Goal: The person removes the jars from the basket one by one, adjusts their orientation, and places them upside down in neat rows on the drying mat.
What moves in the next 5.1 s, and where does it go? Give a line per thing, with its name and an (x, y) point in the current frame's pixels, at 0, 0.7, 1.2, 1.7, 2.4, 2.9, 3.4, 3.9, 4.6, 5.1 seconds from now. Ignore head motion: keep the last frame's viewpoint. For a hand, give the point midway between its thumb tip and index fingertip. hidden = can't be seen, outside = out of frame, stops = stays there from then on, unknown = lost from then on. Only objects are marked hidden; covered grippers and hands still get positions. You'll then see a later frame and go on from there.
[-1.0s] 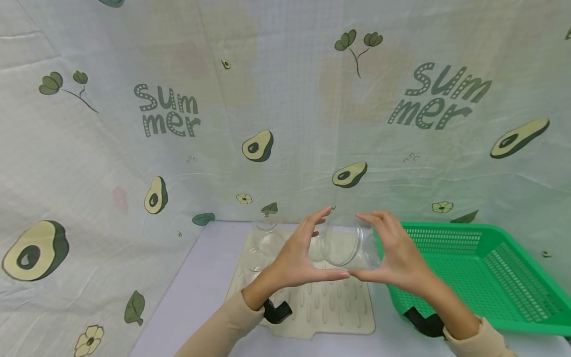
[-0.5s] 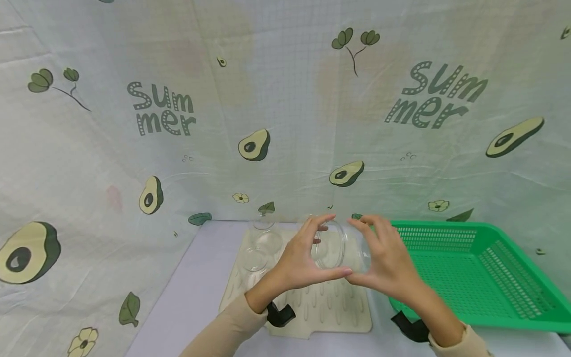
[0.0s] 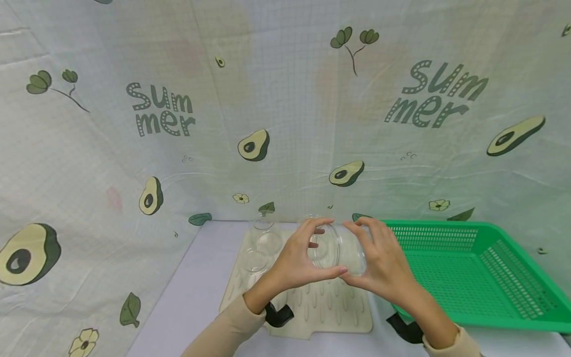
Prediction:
left hand: (343, 246) (336, 242) (329, 238) (327, 236) (324, 236) (322, 238) (313, 236) (294, 237) (252, 249) (238, 261)
right hand: (346, 252) (361, 244) (378, 238) (377, 234) (361, 237) (361, 237) (366, 232) (363, 236) (351, 245) (346, 247)

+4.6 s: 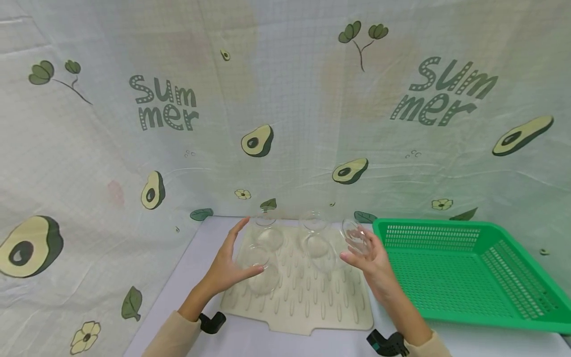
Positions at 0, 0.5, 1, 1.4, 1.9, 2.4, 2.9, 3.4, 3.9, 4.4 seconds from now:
clear plastic jar: (344, 247) (337, 250) (335, 251) (332, 253) (326, 259) (318, 265) (315, 270) (313, 271) stops
left hand: (255, 246) (241, 258) (240, 273) (243, 282) (246, 289) (247, 292) (247, 294) unknown
right hand: (355, 243) (350, 245) (348, 247) (346, 249) (339, 252) (328, 260) (324, 265) (320, 267) stops

